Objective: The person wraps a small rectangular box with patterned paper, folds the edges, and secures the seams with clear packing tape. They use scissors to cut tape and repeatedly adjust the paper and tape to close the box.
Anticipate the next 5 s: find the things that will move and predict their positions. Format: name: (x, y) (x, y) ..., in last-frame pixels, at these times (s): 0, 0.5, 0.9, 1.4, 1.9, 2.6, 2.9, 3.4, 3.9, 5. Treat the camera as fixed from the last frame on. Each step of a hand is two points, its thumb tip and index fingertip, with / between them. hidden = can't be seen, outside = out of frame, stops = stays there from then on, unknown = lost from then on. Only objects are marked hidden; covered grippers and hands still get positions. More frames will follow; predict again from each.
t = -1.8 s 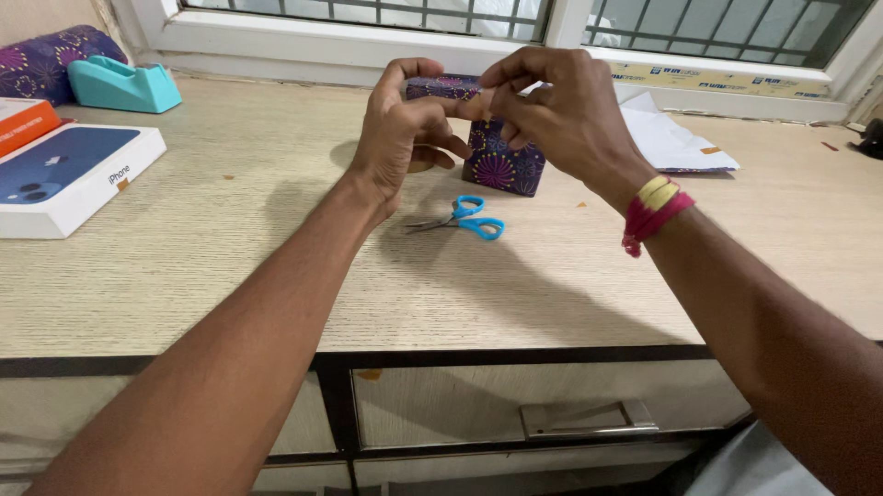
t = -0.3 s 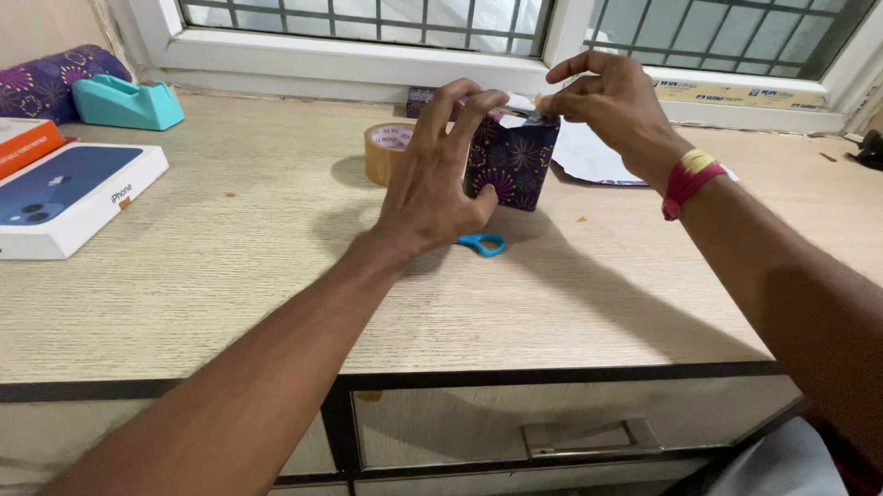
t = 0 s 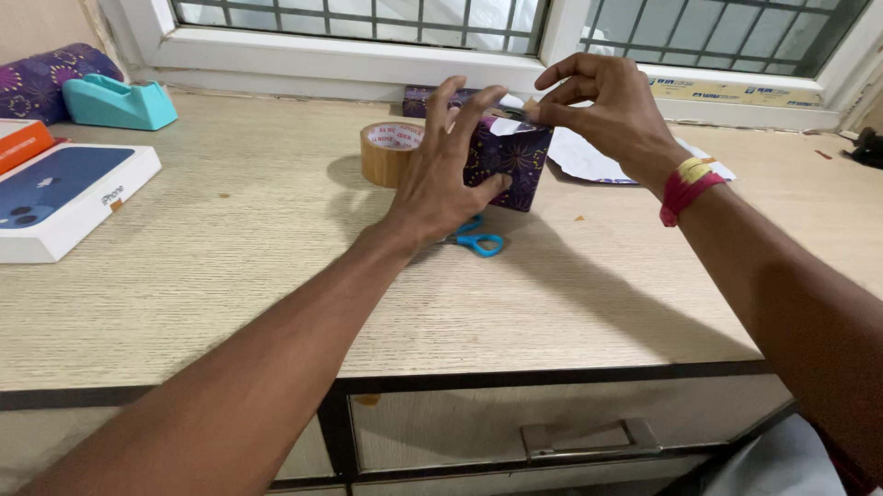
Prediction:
small box partly wrapped in purple fireworks paper: (506, 160) (507, 158) (505, 158) (502, 157) (501, 158) (505, 162) (505, 162) (504, 161) (501, 164) (492, 182)
left hand: (512, 185)/(503, 90) (495, 190)/(509, 121) (489, 205)/(517, 124) (487, 208)/(509, 126) (488, 207)/(508, 124) (486, 209)/(510, 126) (485, 210)/(511, 123) (485, 209)/(511, 124) (481, 155)/(461, 91) (456, 129)/(451, 146)
right hand: (532, 116)/(543, 85) (536, 100)/(536, 79) (535, 102)/(530, 102) (545, 89)/(536, 90) (522, 112)/(517, 97) (515, 101)/(505, 110) (518, 107)/(510, 118) (525, 93)/(505, 113) (514, 105)/(507, 111) (523, 123)/(518, 130)

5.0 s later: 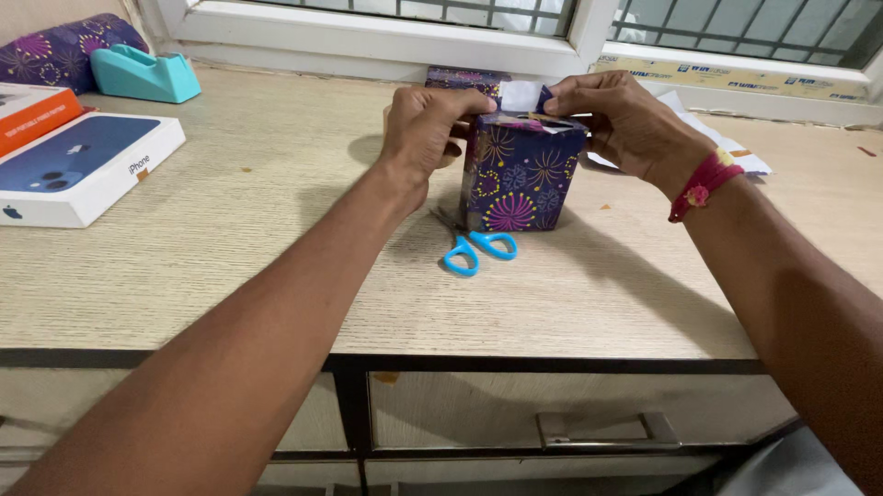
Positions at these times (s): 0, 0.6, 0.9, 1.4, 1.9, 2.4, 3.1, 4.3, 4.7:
small box partly wrapped in purple fireworks paper: (520, 165) (497, 152) (506, 150) (517, 148) stops
left hand: (486, 108)/(480, 126) (467, 96)/(469, 96) (490, 102)/(488, 98) (501, 139)/(501, 94) (509, 136)/(504, 96) (505, 134)/(510, 101) (495, 128)/(509, 99) (499, 131)/(504, 99) (502, 135)/(502, 95)
right hand: (555, 104)/(549, 112) (557, 154)/(521, 96) (545, 140)/(530, 106) (557, 139)/(538, 103) (558, 136)/(541, 104) (559, 137)/(542, 110) (555, 145)/(542, 92) (547, 145)/(530, 99) (553, 132)/(530, 104)

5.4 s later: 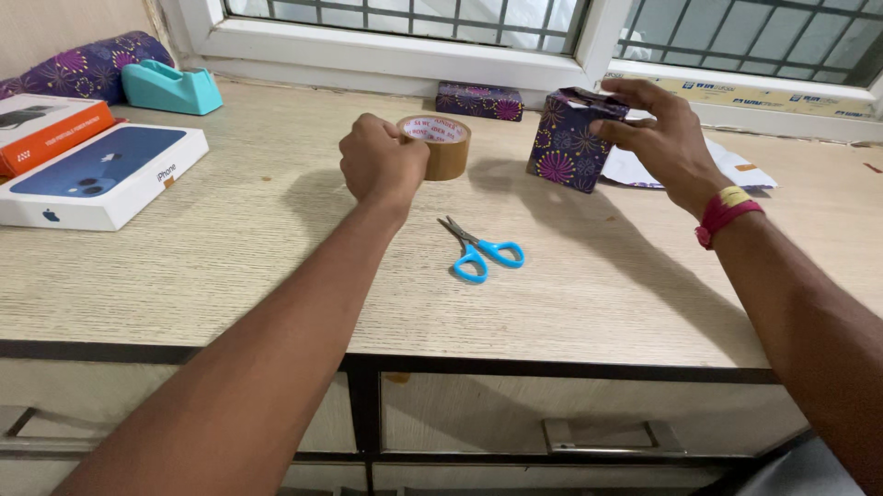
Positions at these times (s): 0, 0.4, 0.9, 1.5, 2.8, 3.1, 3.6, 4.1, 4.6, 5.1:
small box partly wrapped in purple fireworks paper: (573, 139) (593, 131) stops
roll of brown packing tape: (436, 146) (437, 147) (439, 144) (447, 124) (452, 135) (451, 137) stops
left hand: (415, 152)/(395, 141) (420, 155)/(393, 140) (425, 164)/(408, 148) (462, 129)/(422, 83) (455, 118)/(450, 110) (449, 108)/(443, 109) (462, 123)/(448, 110) (457, 116)/(447, 113) (443, 100)/(444, 91) (452, 115)/(442, 116)
right hand: (598, 128)/(604, 90) (563, 112)/(566, 87) (460, 153)/(449, 130) (473, 141)/(460, 134) (473, 158)/(463, 153) (470, 160)/(462, 153) (479, 166)/(463, 157) (477, 170)/(467, 160) (486, 164)/(470, 151) (481, 165)/(469, 153)

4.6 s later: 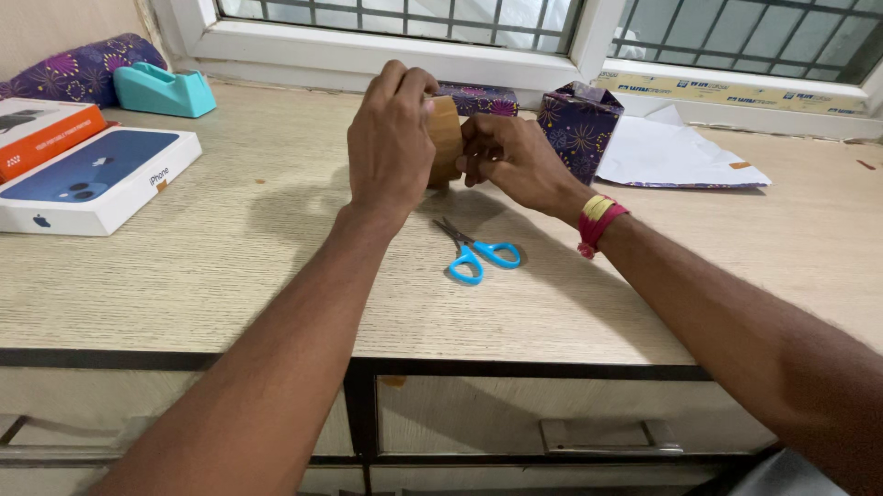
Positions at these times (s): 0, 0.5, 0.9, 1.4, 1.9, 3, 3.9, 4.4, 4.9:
roll of brown packing tape: (440, 141) (444, 142) (444, 143) (441, 138) (444, 137) (460, 144) stops
left hand: (433, 100)/(433, 91) (442, 115)/(432, 116) (446, 114)/(437, 111) (452, 136)/(429, 91) (465, 139)/(442, 95) (476, 160)/(468, 103) (481, 158)/(473, 97) (478, 158)/(472, 99) (474, 158)/(463, 98)
right hand: (477, 163)/(461, 150) (472, 165)/(459, 152) (475, 165)/(461, 152) (468, 158)/(465, 130) (473, 147)/(472, 107) (481, 125)/(481, 114) (480, 121)/(482, 116) (481, 123)/(485, 121) (479, 128)/(477, 115)

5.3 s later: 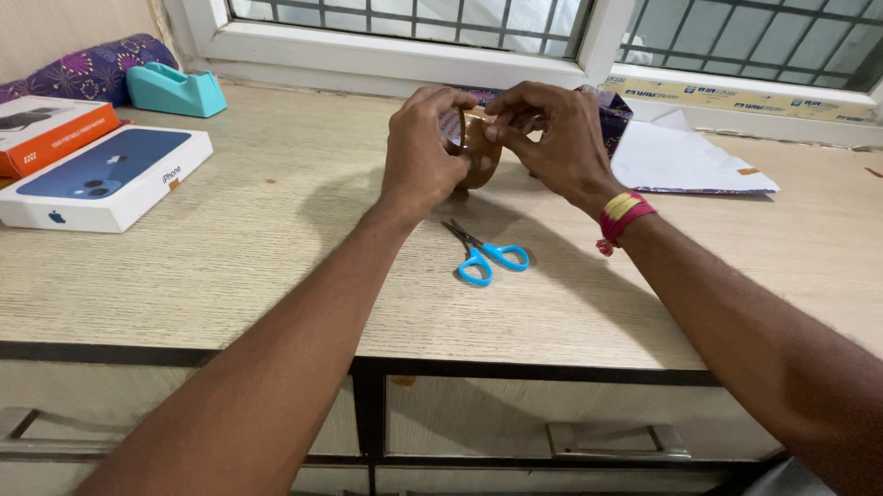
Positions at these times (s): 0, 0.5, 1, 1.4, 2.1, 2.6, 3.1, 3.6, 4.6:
right hand: (490, 131)/(493, 116) (495, 123)/(496, 126) (512, 114)/(513, 104) (493, 129)/(495, 123) (497, 124)/(498, 126) (495, 133)/(497, 103) (489, 136)/(493, 127) (493, 129)/(497, 132) (496, 130)/(496, 122)

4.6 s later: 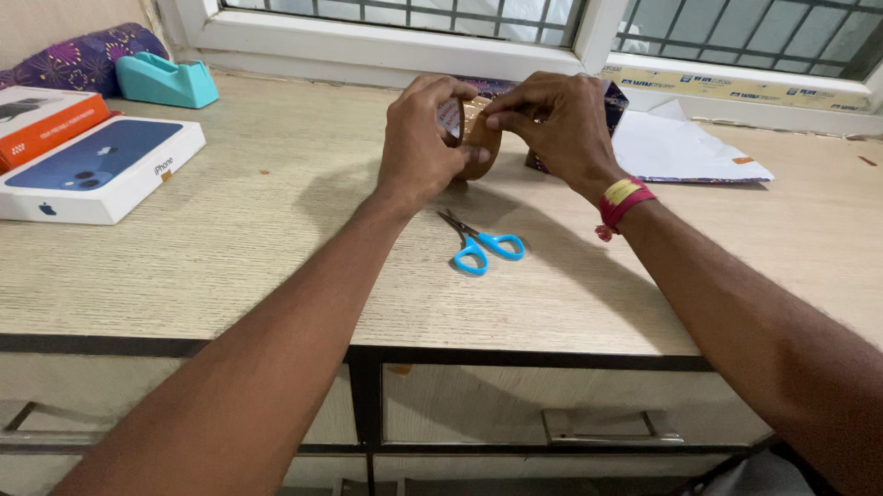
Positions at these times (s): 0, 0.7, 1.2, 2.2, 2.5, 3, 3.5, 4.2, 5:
right hand: (492, 116)/(492, 107) (493, 121)/(498, 121) (504, 112)/(499, 89) (498, 110)/(508, 120) (498, 110)/(506, 121) (484, 125)/(485, 91) (489, 114)/(490, 106) (491, 115)/(489, 106) (490, 118)/(493, 117)

